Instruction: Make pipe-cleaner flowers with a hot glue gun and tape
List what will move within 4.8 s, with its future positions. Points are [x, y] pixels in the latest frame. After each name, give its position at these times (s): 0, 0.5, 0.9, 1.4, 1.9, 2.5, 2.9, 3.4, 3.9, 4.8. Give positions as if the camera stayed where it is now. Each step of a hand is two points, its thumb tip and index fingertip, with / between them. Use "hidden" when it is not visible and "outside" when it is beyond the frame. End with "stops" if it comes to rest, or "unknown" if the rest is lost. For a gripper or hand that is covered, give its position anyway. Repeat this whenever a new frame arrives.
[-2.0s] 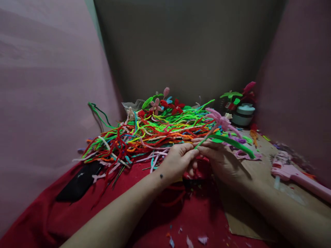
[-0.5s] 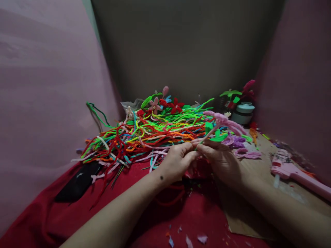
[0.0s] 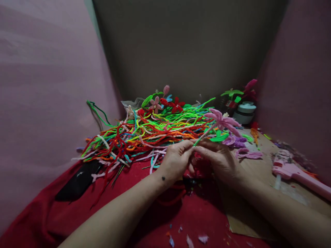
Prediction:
pink pipe-cleaner flower with green leaf: [211, 128] [214, 129] [214, 132] [209, 127] [199, 133] [188, 134] [189, 134] [191, 136] [188, 134] [192, 139]
left hand: [198, 148]/[202, 153] [199, 148]/[200, 156] [195, 154]/[195, 157] [199, 148]/[200, 156] [202, 146]/[194, 147] [198, 146]/[194, 150] [201, 147]/[194, 152] [195, 146]/[197, 156] [198, 146]/[195, 151] [195, 146]/[199, 147]
right hand: [197, 148]/[189, 144] [198, 148]/[193, 142] [196, 146]/[195, 149] [198, 145]/[191, 142] [192, 154]/[197, 163] [190, 156]/[189, 167] [189, 155]/[189, 168] [193, 164]/[182, 169] [192, 157]/[189, 168] [194, 159]/[182, 173]

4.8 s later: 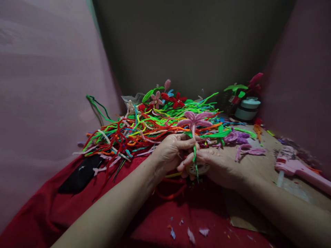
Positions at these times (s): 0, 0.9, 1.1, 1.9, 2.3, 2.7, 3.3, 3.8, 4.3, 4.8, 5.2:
pink pipe-cleaner flower with green leaf: [193, 134] [190, 134] [192, 133] [190, 131] [191, 130] [193, 128] [189, 128] [191, 132] stops
yellow tape roll with white core: [199, 167] [200, 166] [201, 166] [201, 163] [202, 163] [206, 163] [213, 170] [215, 167] stops
red and yellow scissors: [178, 180] [178, 180] [178, 180] [178, 180] [178, 180] [178, 180] [178, 180] [178, 180] [179, 185] [169, 193] [178, 196]
left hand: [197, 141]/[201, 142] [194, 140]/[199, 146] [195, 139]/[200, 145] [196, 141]/[201, 142] [195, 142]/[203, 137] [194, 139]/[203, 134] [194, 138]/[195, 136] [183, 157]/[185, 159] [171, 187]/[171, 185] [176, 214]/[177, 206] [180, 214]/[187, 216]
right hand: [196, 154]/[183, 168] [197, 154]/[185, 164] [196, 154]/[184, 165] [194, 147]/[185, 163] [194, 153]/[191, 169] [197, 156]/[193, 169] [201, 161]/[199, 172] [202, 159]/[200, 168] stops

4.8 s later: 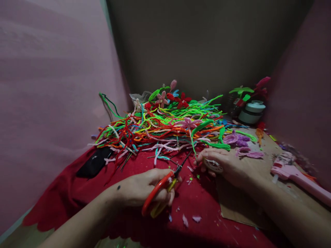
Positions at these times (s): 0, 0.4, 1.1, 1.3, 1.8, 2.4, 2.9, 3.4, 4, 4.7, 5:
red and yellow scissors: [169, 183] [176, 186] [168, 184] [162, 183] [173, 174] stops
left hand: [173, 200]/[175, 195] [177, 201]/[182, 203] [172, 198]/[172, 195] [165, 190]/[167, 188] [188, 154]/[192, 152] [191, 150]/[193, 150] [194, 149]/[193, 149] [189, 149]/[194, 148] [196, 146]/[197, 148] [196, 153]/[195, 155] [195, 151]/[195, 147]
right hand: [201, 157]/[198, 162] [202, 157]/[198, 163] [201, 159]/[196, 163] [202, 159]/[196, 162] [202, 158]/[197, 162] [200, 160]/[196, 164] [200, 161]/[195, 165] [201, 161]/[195, 165] [202, 161]/[196, 165] [201, 161]/[196, 165] [200, 161]/[201, 169]

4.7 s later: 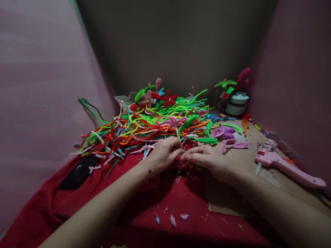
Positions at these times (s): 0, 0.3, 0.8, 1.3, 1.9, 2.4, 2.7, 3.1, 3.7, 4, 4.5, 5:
pink pipe-cleaner flower with green leaf: [179, 131] [180, 131] [181, 124] [177, 127] [177, 128] [176, 128] [175, 129] [175, 129] [175, 129] stops
yellow tape roll with white core: hidden hidden [205, 156] [200, 158] [201, 158] [201, 157] [201, 160] [204, 163] [204, 164] [198, 160] [207, 157] [207, 172]
left hand: [182, 151]/[181, 153] [182, 149]/[182, 145] [181, 145]/[185, 137] [185, 140]/[186, 141] [186, 148]/[186, 151] [187, 152]/[193, 148] [189, 153]/[196, 148] [194, 162]/[197, 157] [195, 162]/[193, 160] [188, 159]/[184, 164] [178, 145]/[177, 146] [184, 139]/[179, 142]
right hand: [186, 159]/[182, 164] [185, 159]/[187, 167] [194, 151]/[188, 156] [191, 151]/[185, 151] [192, 152]/[186, 154] [195, 150]/[193, 155] [200, 150]/[186, 153] [201, 153]/[188, 157] [198, 153]/[189, 161] [191, 160]/[186, 153] [198, 162]/[196, 155] [201, 163]/[198, 162]

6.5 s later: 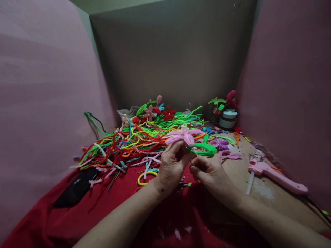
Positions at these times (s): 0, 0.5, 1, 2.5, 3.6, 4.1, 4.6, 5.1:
pink pipe-cleaner flower with green leaf: [188, 143] [191, 150] [189, 151] [218, 128] [223, 128] stops
left hand: [193, 154]/[190, 150] [191, 155]/[199, 154] [193, 160]/[199, 153] [180, 153]/[183, 153] [159, 159]/[161, 161] [153, 159]/[153, 163] [160, 157]/[157, 163] [157, 167]/[155, 171]
right hand: [191, 167]/[192, 171] [188, 173]/[188, 176] [187, 166]/[189, 178] [220, 123]/[219, 125] [189, 168]/[184, 169] [184, 177]/[180, 184] [184, 176]/[180, 181] [177, 163]/[174, 167]

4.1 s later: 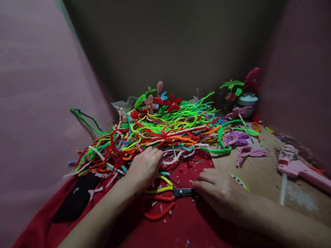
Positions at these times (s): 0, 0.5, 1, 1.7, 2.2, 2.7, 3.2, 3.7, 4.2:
pile of colorful pipe cleaners: [147, 132] [147, 132] [147, 132] [149, 134] [150, 129] [150, 131] [147, 132] [143, 133] [139, 136]
left hand: [159, 161]/[160, 165] [168, 161]/[165, 168] [165, 170]/[162, 173] [154, 153]/[157, 145] [152, 144]/[155, 137] [151, 148]/[155, 140] [155, 154]/[157, 147] [158, 144]/[161, 139] [166, 151]/[169, 155]
right hand: [200, 186]/[195, 192] [200, 184]/[195, 187] [190, 168]/[185, 172] [184, 147]/[178, 142] [183, 145]/[177, 147] [173, 156]/[175, 157] [173, 153]/[173, 153] [182, 133]/[183, 133] [174, 146]/[172, 143]

